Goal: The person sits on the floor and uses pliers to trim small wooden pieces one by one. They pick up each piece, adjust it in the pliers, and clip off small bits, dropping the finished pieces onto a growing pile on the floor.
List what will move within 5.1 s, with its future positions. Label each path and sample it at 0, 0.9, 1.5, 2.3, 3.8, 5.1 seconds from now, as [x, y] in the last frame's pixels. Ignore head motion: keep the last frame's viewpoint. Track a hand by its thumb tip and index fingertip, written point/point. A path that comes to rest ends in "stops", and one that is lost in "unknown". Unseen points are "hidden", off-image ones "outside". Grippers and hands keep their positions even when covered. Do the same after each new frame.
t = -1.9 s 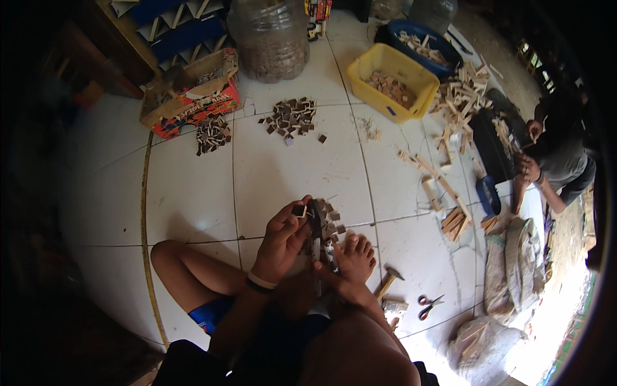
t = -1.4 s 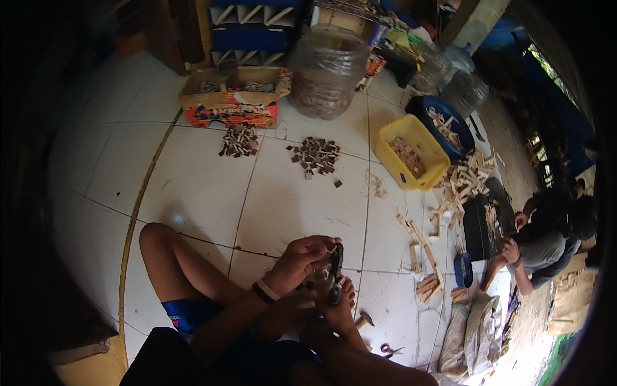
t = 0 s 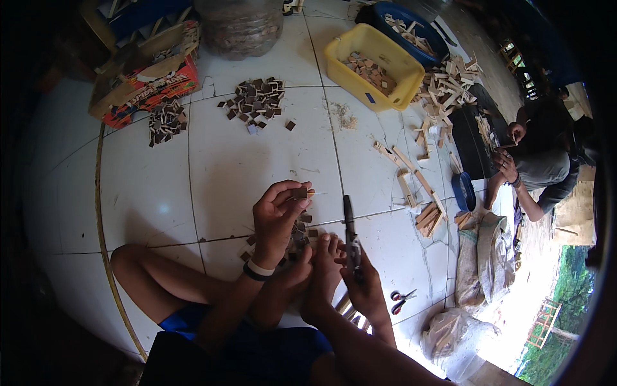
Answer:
pliers with worn white handles: [352, 241] [328, 238] [327, 237] [322, 237] [315, 237] [319, 244]
small square wooden piece: [301, 193] [301, 199] [301, 204] [295, 204] [295, 203] [279, 200]
left hand: [305, 200]/[299, 185] [305, 206]/[297, 190] [305, 211]/[297, 194] [300, 210]/[291, 194] [298, 208]/[294, 191] [280, 203]/[285, 196]
right hand: [344, 269]/[349, 244] [322, 278]/[330, 240] [321, 277]/[331, 236] [320, 279]/[328, 240] [325, 269]/[325, 229] [322, 274]/[322, 236]

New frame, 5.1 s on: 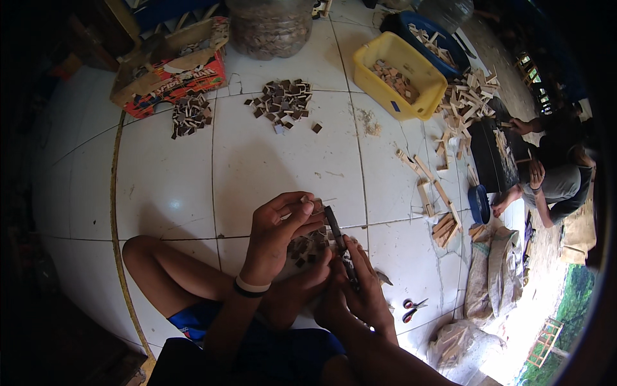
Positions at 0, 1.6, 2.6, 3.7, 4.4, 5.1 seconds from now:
pliers with worn white handles: [341, 247] [332, 259] [339, 252] [361, 238] [376, 242] [366, 249]
small square wooden piece: [307, 200] [308, 207] [318, 222] [311, 221] [321, 124] [321, 124]
left hand: [308, 203]/[312, 197] [305, 214]/[321, 201] [317, 231]/[323, 211] [317, 229]/[320, 211] [318, 203]/[321, 194] [344, 221]/[347, 211]
right hand: [341, 277]/[345, 239] [332, 292]/[336, 253] [339, 295]/[338, 252] [349, 261]/[358, 247] [361, 262]/[360, 254] [358, 267]/[360, 250]

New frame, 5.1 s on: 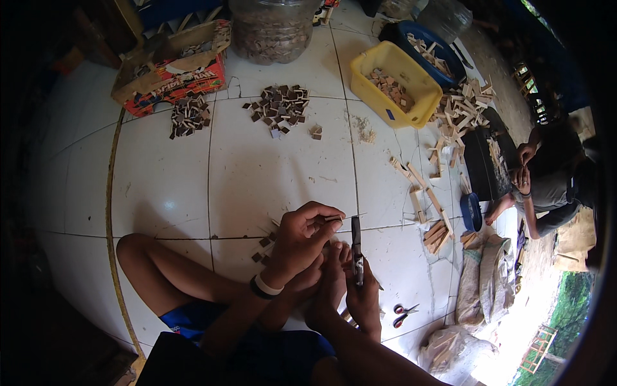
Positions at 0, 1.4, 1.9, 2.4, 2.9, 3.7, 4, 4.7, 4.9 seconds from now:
pliers with worn white handles: [358, 254] [348, 255] [327, 256] [330, 255] [330, 255] [335, 248] [337, 241] [413, 268] [419, 278]
small square wooden piece: [333, 219] [332, 221] [309, 219] [311, 222] [313, 223] [309, 221] [312, 211] [271, 198] [282, 206]
left hand: [336, 225]/[340, 215] [337, 229]/[340, 203] [316, 224]/[313, 202] [317, 226]/[315, 206] [317, 226]/[316, 208] [307, 224]/[309, 198] [310, 215]/[315, 186] [273, 202]/[280, 191] [283, 213]/[289, 197]
right hand: [349, 271]/[352, 254] [338, 286]/[335, 277] [322, 292]/[318, 281] [322, 296]/[317, 283] [320, 303]/[312, 289] [333, 272]/[341, 234] [334, 261]/[347, 228] [383, 315]/[403, 253] [395, 314]/[410, 258]

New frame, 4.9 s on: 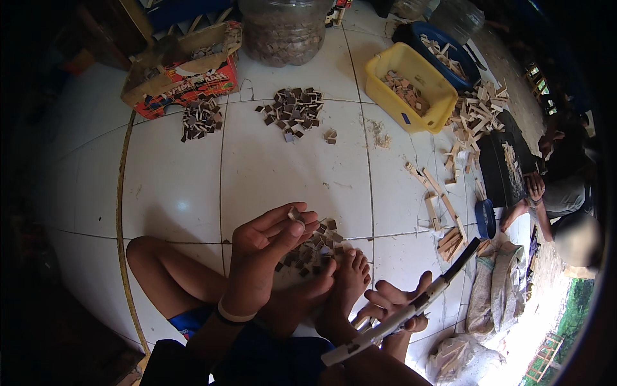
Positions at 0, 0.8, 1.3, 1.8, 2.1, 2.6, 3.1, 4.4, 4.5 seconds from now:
pliers with worn white handles: [432, 289] [362, 248] [354, 252] [345, 252] [349, 253] [344, 259] [339, 267] [328, 267] [330, 264]
small square wooden piece: [295, 215] [316, 234] [309, 212] [301, 208] [307, 212] [296, 216] [306, 228] [315, 219] [316, 220]
left hand: [296, 223]/[302, 206] [323, 241]/[318, 216] [315, 224]/[313, 205] [307, 217]/[308, 201] [314, 222]/[311, 200] [312, 227]/[306, 213] [323, 246]/[318, 221] [310, 225]/[323, 210] [311, 222]/[323, 212]
right hand: [406, 326]/[424, 269] [351, 291]/[352, 251] [347, 277]/[355, 243] [340, 283]/[349, 243] [345, 279]/[352, 240] [350, 281]/[348, 240] [337, 295]/[337, 257] [321, 260]/[346, 246] [319, 263]/[345, 247]

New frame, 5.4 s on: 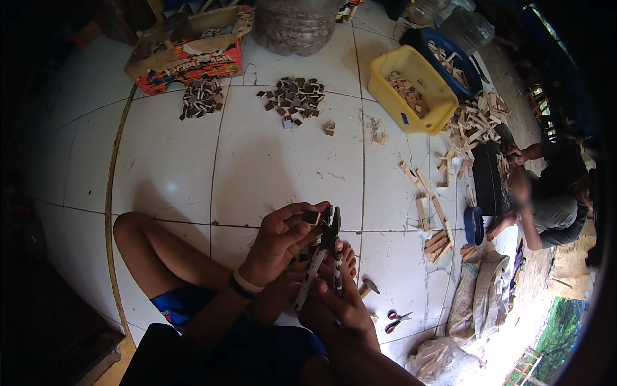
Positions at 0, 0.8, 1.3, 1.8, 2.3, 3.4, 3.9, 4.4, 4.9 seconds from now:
pliers with worn white handles: [327, 251] [327, 251] [336, 253] [348, 250] [383, 249] [402, 253] [358, 251] stops
small square wooden piece: [310, 217] [311, 220] [317, 227] [328, 226] [303, 152] hidden hidden hidden hidden
small square wooden piece: hidden hidden hidden hidden hidden [293, 195] [334, 211] [343, 214] [342, 214]
left hand: [306, 226]/[314, 206] [306, 229]/[314, 209] [311, 235]/[320, 216] [325, 230]/[336, 213] [295, 176]/[288, 156] [295, 194]/[291, 190] [333, 213]/[333, 210] [343, 216]/[340, 215] [344, 220]/[342, 202]
right hand: [317, 286]/[317, 254] [319, 285]/[318, 259] [318, 270]/[328, 252] [333, 256]/[339, 250] [377, 264]/[377, 260] [382, 266]/[386, 255] [346, 264]/[361, 240] [347, 268]/[364, 242] [335, 270]/[349, 248]

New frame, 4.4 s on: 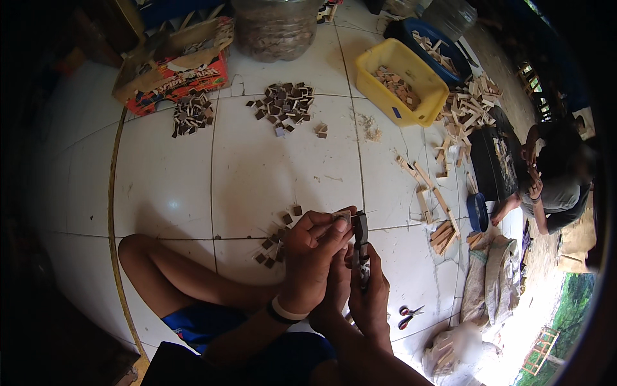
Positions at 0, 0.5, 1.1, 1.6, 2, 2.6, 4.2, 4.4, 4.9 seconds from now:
pliers with worn white handles: [362, 250] [358, 251] [332, 255] [330, 253] [330, 251] [320, 240] [330, 240] [328, 236] [324, 237]
small square wooden piece: [342, 217] [342, 217] [318, 221] [314, 221] [314, 220] [306, 205] [294, 188] [289, 182] [287, 187]
left hand: [342, 219]/[340, 219] [343, 223]/[340, 206] [324, 229]/[321, 207] [319, 229]/[315, 208] [320, 228]/[315, 206] [307, 210]/[305, 193] [294, 192]/[298, 187] [290, 186]/[295, 181] [290, 191]/[296, 183]
right hand: [353, 270]/[367, 242] [341, 273]/[353, 250] [325, 281]/[337, 249] [321, 281]/[330, 251] [321, 282]/[325, 260] [322, 264]/[324, 228] [323, 266]/[331, 225] [325, 261]/[333, 221] [331, 267]/[330, 222]

